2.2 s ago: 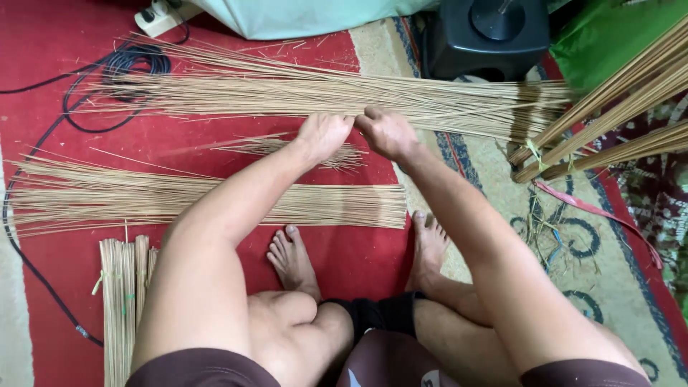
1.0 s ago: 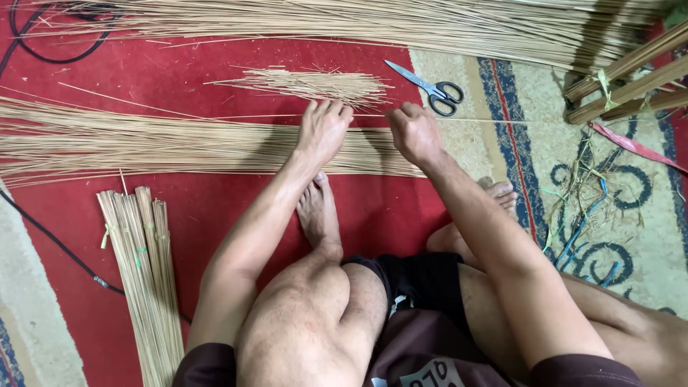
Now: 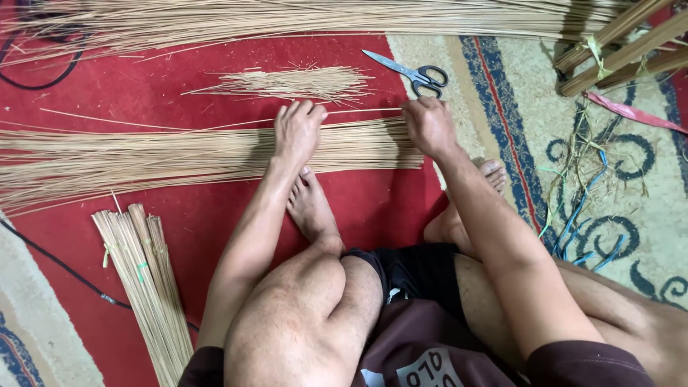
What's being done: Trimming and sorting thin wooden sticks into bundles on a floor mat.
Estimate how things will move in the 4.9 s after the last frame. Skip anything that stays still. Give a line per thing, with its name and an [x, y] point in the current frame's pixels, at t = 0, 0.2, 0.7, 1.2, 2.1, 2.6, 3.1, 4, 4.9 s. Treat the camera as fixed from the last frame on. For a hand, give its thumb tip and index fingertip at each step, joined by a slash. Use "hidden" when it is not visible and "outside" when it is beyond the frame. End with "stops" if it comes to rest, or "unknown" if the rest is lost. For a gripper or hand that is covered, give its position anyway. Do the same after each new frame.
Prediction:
thin wooden stick: [263, 119] [261, 125] [268, 133] [261, 131] [263, 132] hidden hidden hidden hidden
left hand: [322, 117]/[318, 116] [320, 120]/[314, 121] [335, 133]/[339, 129] [327, 134]/[331, 133] [328, 139]/[324, 136] [329, 141]/[321, 121] [331, 139]/[325, 120] [314, 47]/[311, 27] [335, 76]/[332, 63]
right hand: [404, 113]/[404, 111] [418, 118]/[416, 113] [430, 125]/[420, 118] [419, 131]/[417, 124] [414, 133]/[418, 125] [423, 115]/[420, 123] [428, 118]/[427, 124] [376, 35]/[383, 39] [371, 72]/[370, 46]

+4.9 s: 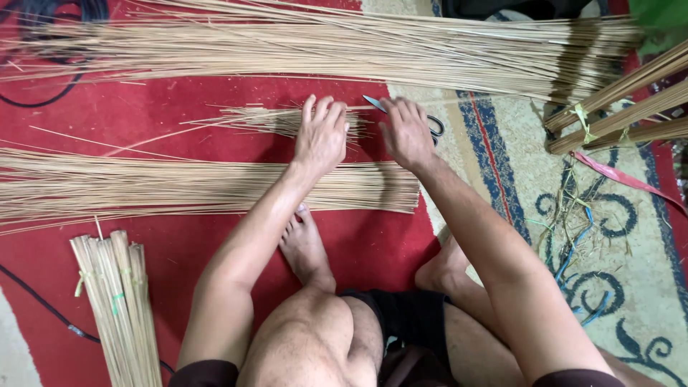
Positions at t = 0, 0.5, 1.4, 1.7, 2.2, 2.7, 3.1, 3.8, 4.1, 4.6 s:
thin wooden stick: [296, 112] [346, 180] [304, 191] [282, 184] [271, 186] [267, 185] [250, 184] [271, 185] stops
left hand: [345, 124]/[343, 112] [337, 183]/[333, 176] [360, 186]/[358, 183] [343, 178]/[340, 176] [337, 177]/[333, 178] [330, 182]/[328, 182] [326, 184]/[329, 182] [334, 185]/[335, 183] [338, 187]/[337, 184] [339, 190]/[339, 188]
right hand: [380, 124]/[381, 100] [396, 174]/[399, 172] [377, 185]/[379, 183] [407, 172]/[411, 170] [426, 175]/[425, 170] [425, 186]/[423, 181] [420, 189]/[420, 183] [408, 189]/[408, 182] [409, 193]/[411, 186] [410, 192]/[416, 189]

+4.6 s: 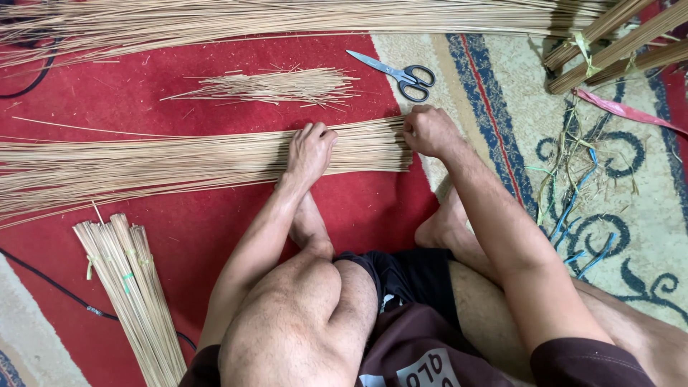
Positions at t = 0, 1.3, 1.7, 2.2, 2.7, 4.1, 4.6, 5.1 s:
thin wooden stick: [263, 140] [248, 153] [215, 121] [200, 108] [267, 112] [359, 106] [383, 114] [408, 137]
left hand: [333, 141]/[333, 139] [334, 120]/[338, 130] [330, 103]/[336, 110] [332, 100]/[333, 103] [334, 108]/[338, 108] [362, 110]/[362, 112] [329, 106]/[331, 107] [339, 104]/[336, 95]
right hand: [406, 136]/[411, 133] [418, 81]/[426, 68] [397, 80]/[403, 53] [396, 97]/[400, 104] [401, 104]/[398, 105] [373, 121]/[375, 123] [399, 123]/[402, 131] [390, 123]/[384, 133]

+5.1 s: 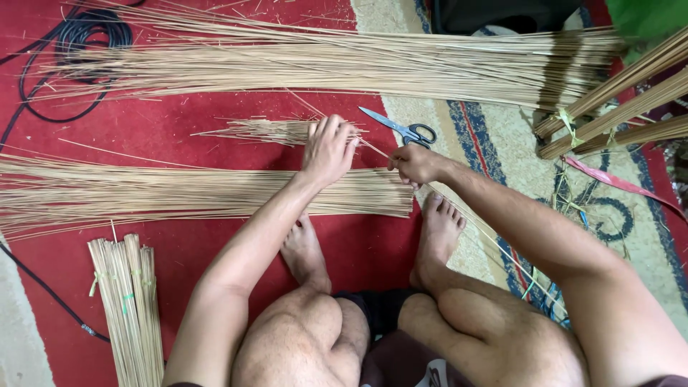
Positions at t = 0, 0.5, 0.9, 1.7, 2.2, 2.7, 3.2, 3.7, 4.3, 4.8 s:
black-handled scissors: [403, 130] [403, 130] [403, 130] [396, 120] [396, 122] [371, 122] [364, 128] [363, 141] [397, 106] [420, 128]
thin wooden stick: [414, 175] [412, 176] [411, 184] [374, 187] [380, 192] [381, 196] [381, 206] [380, 219] [416, 224] [415, 192]
left hand: [353, 140]/[352, 132] [316, 110]/[318, 104] [304, 110]/[309, 101] [311, 113]/[320, 106] [321, 125]/[332, 120] [326, 130]/[336, 126] [331, 141]/[341, 137] [329, 154]/[339, 153] [321, 143]/[328, 137] [295, 108]/[304, 102]
right hand: [398, 161]/[391, 169] [397, 165]/[392, 175] [397, 173]/[392, 182] [416, 146]/[425, 131] [426, 149]/[425, 141] [386, 135]/[399, 132] [380, 142]/[396, 137] [374, 157]/[395, 149] [410, 123]/[424, 117] [373, 159]/[368, 168]

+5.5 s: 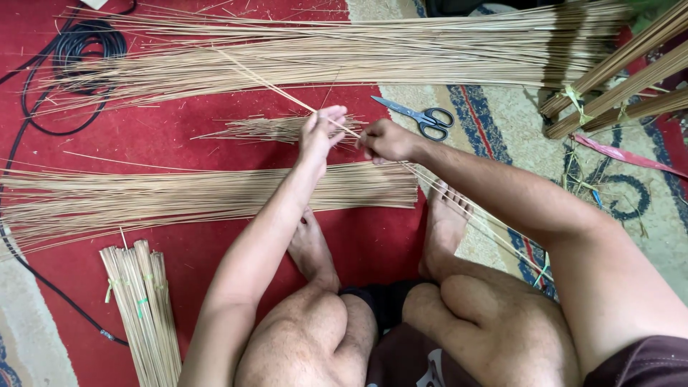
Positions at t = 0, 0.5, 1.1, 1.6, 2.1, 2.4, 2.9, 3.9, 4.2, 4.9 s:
thin wooden stick: [382, 151] [356, 134] [320, 124] [285, 109] [262, 129] [260, 154] [250, 152] [252, 168] [250, 171] [250, 180]
left hand: [320, 112]/[336, 107] [331, 114]/[345, 109] [303, 110]/[318, 104] [321, 117]/[332, 109] [361, 140]/[364, 123] [345, 151]/[344, 153] [356, 150]/[358, 151] [337, 158]/[342, 162] [338, 164]/[341, 167] [337, 176]/[335, 178]
right hand: [365, 138]/[362, 151] [361, 137]/[358, 149] [364, 141]/[362, 153] [369, 135]/[370, 148] [374, 143]/[377, 151] [382, 146]/[383, 155] [383, 149]/[383, 158] [412, 152]/[412, 154] [415, 157]/[414, 157] [415, 169]/[412, 169]

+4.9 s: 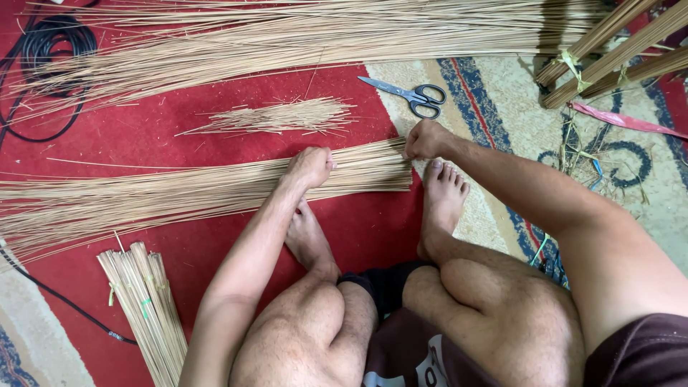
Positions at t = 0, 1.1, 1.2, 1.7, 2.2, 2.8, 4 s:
thin wooden stick: hidden hidden hidden hidden [308, 57] [308, 70] [292, 99]
left hand: [331, 166]/[329, 168] [312, 126]/[307, 118] [310, 114]/[307, 102] [319, 81]/[308, 79] [301, 107]/[287, 107] [293, 118]/[287, 119] [317, 104]/[316, 94]
right hand: [410, 154]/[408, 155] [397, 122]/[399, 123] [384, 112]/[389, 115] [358, 68]/[364, 71] [346, 59]/[351, 59] [351, 65]/[350, 64] [347, 91]/[354, 93]

